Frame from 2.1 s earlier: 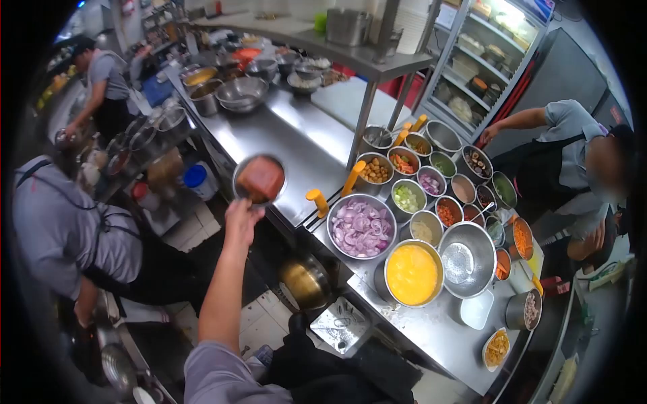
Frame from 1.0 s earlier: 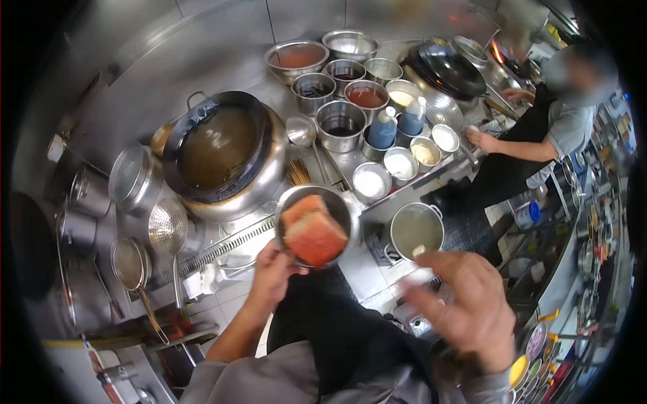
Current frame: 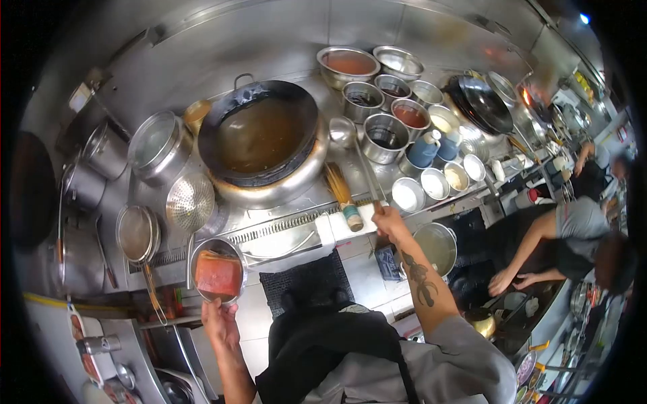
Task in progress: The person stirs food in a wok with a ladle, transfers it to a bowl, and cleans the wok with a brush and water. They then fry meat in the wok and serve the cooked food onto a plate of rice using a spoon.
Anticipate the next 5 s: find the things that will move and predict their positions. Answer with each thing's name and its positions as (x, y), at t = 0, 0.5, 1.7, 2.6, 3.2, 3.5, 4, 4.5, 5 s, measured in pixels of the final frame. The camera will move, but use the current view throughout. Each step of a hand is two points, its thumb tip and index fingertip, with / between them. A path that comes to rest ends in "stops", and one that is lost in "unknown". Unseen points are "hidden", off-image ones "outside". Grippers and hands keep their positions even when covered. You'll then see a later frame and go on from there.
small steel bowl: (217, 270) (176, 241) (136, 252) (156, 210) (160, 224) (150, 230) (151, 257) (152, 270) (154, 253)
pork belly block: (218, 274) (184, 237) (144, 247) (156, 215) (134, 224) (136, 194) (163, 182) (183, 174) (183, 174)
pork belly block: (207, 259) (174, 237) (142, 250) (167, 208) (170, 218) (161, 225) (162, 253) (163, 266) (167, 247)
long steel ladle with wooden grip: (363, 169) (310, 167) (187, 181) (196, 234) (194, 235) (207, 201) (232, 191) (237, 175) (245, 174)
left hand: (217, 299)/(214, 291) (175, 265)/(175, 263) (141, 271)/(141, 268) (163, 223)/(162, 228) (161, 233)/(160, 237) (151, 245)/(151, 247) (151, 276)/(149, 279) (152, 290)/(151, 293) (154, 270)/(153, 276)
right hand: (373, 218)/(376, 219) (326, 261)/(325, 248) (192, 239)/(190, 225) (200, 272)/(197, 265) (198, 269)/(193, 266) (207, 251)/(207, 241) (232, 244)/(231, 236) (242, 232)/(239, 210) (254, 258)/(251, 228)

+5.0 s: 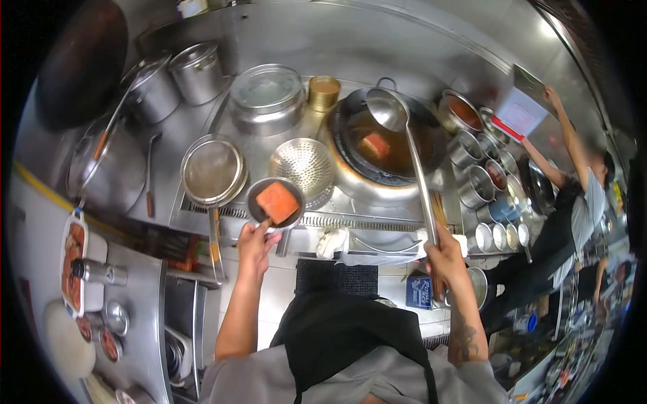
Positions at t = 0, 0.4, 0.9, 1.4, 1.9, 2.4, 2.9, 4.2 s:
small steel bowl: (275, 204) (289, 154) (293, 170) (281, 198) (279, 203) (269, 207) (272, 217) (325, 313)
pork belly block: (277, 202) (296, 153) (339, 156) (388, 155) (383, 155) (391, 145) stops
long steel ladle with wooden grip: (418, 174) (363, 204) (396, 212) (426, 200) (425, 195) (429, 199) (425, 209) (474, 218)
left hand: (265, 222)/(259, 228) (294, 172)/(288, 177) (285, 181)/(281, 183) (266, 214)/(260, 220) (264, 222)/(258, 228) (256, 224)/(250, 231) (256, 237)/(251, 240) (313, 342)/(309, 344)
right hand: (428, 246)/(430, 221) (393, 281)/(387, 256) (426, 261)/(411, 249) (445, 252)/(438, 235) (447, 255)/(446, 230) (456, 269)/(456, 237) (446, 273)/(450, 248) (468, 254)/(474, 240)

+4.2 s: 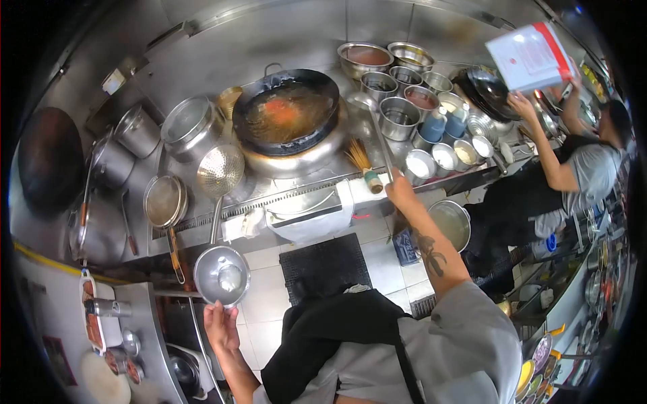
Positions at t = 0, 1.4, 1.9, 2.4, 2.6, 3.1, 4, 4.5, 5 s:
small steel bowl: (221, 275) (300, 246) (337, 263) (355, 272) (347, 273) (356, 277) (373, 292) (378, 300) (396, 294)
long steel ladle with wooden grip: (382, 146) (383, 169) stops
fine mesh skimmer with wire handle: (163, 201) (163, 201) (106, 146) (123, 80) (132, 79) (111, 79) (247, 81) (275, 110) (281, 116)
left hand: (217, 302)/(216, 305) (165, 259)/(165, 260) (120, 214)/(116, 207) (121, 126)/(119, 122) (124, 134)/(123, 130) (109, 143)/(107, 138) (191, 166)/(192, 157) (226, 187)/(221, 170) (204, 255)/(214, 252)
right hand: (390, 185)/(392, 168) (311, 263)/(307, 264) (345, 284)/(342, 282) (357, 297)/(356, 295) (353, 296)/(353, 296) (359, 301)/(358, 298) (371, 315)/(371, 311) (376, 322)/(371, 320) (389, 317)/(384, 314)

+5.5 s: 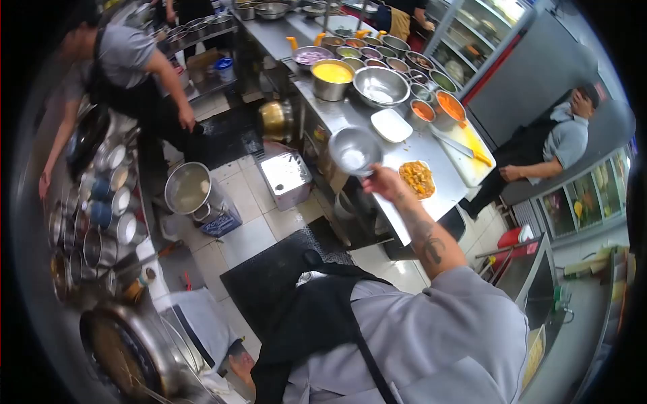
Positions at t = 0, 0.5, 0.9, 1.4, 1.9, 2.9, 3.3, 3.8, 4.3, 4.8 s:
small steel bowl: (355, 150) (433, 152) hidden hidden hidden hidden hidden hidden (429, 142) (429, 142)
left hand: (233, 352)/(239, 351) (231, 338)/(234, 335) (207, 283)/(194, 285) (191, 270)/(185, 273) (193, 272)/(183, 274) (192, 272)/(184, 274) (193, 274)/(184, 275) (198, 275)/(183, 275) (200, 275)/(184, 272) (251, 271)/(244, 271)
right hand: (374, 165)/(367, 171) (445, 163)/(442, 164) (429, 141)/(427, 140) (328, 219)/(326, 212) (325, 215)/(325, 209) (334, 214)/(335, 210) (338, 216)/(339, 212) (337, 218)/(338, 214) (332, 208)/(332, 198) (411, 176)/(414, 168)

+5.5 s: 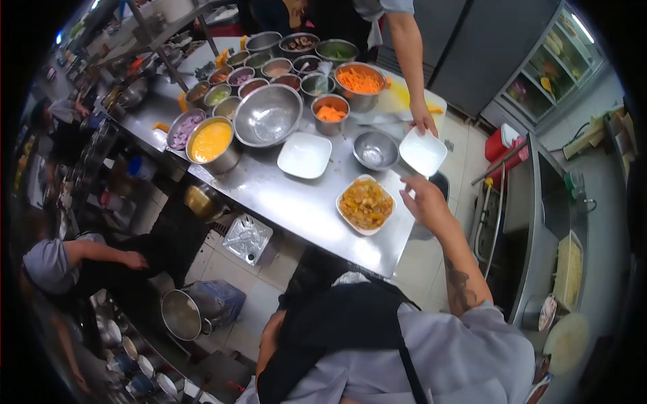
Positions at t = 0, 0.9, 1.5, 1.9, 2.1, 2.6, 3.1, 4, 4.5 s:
yellow food morsel: hidden hidden (365, 185) (385, 161) (465, 292) hidden hidden hidden hidden
left hand: (291, 319)/(293, 311) (244, 317)/(252, 313) (275, 311)/(280, 307) (290, 308)/(283, 306) (283, 317)/(271, 312) (239, 310)/(229, 304) (232, 271)/(222, 263) (241, 251)/(218, 241) (239, 250)/(215, 242)
right hand: (404, 195)/(404, 182) (357, 204)/(361, 203) (365, 189)/(367, 185) (398, 168)/(380, 159) (488, 277)/(458, 279) (475, 219)/(449, 216) (441, 211)/(419, 209) (380, 202)/(380, 193) (370, 204)/(371, 200)

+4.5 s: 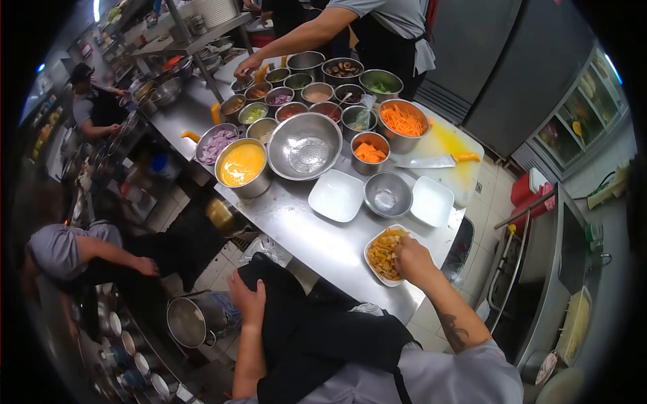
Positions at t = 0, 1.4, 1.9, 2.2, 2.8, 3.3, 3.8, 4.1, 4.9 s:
round white plate of rice: hidden outside outside outside (287, 43) (253, 109) (308, 259) (309, 266) (322, 253)
left hand: (259, 282)/(235, 270) (260, 286)/(234, 277) (262, 284)/(237, 269) (258, 282)/(231, 268) (250, 287)/(224, 277) (263, 268)/(244, 255) (292, 294)/(286, 272) (295, 296)/(288, 275) (306, 287)/(298, 272)
right hand: (399, 260)/(401, 255) (390, 219)/(377, 166) (343, 64)/(341, 42) (330, 58)/(334, 64) (342, 64)/(337, 71) (358, 133)/(353, 123) (352, 266)/(348, 258) (372, 234)/(370, 225) (351, 218)/(352, 219)

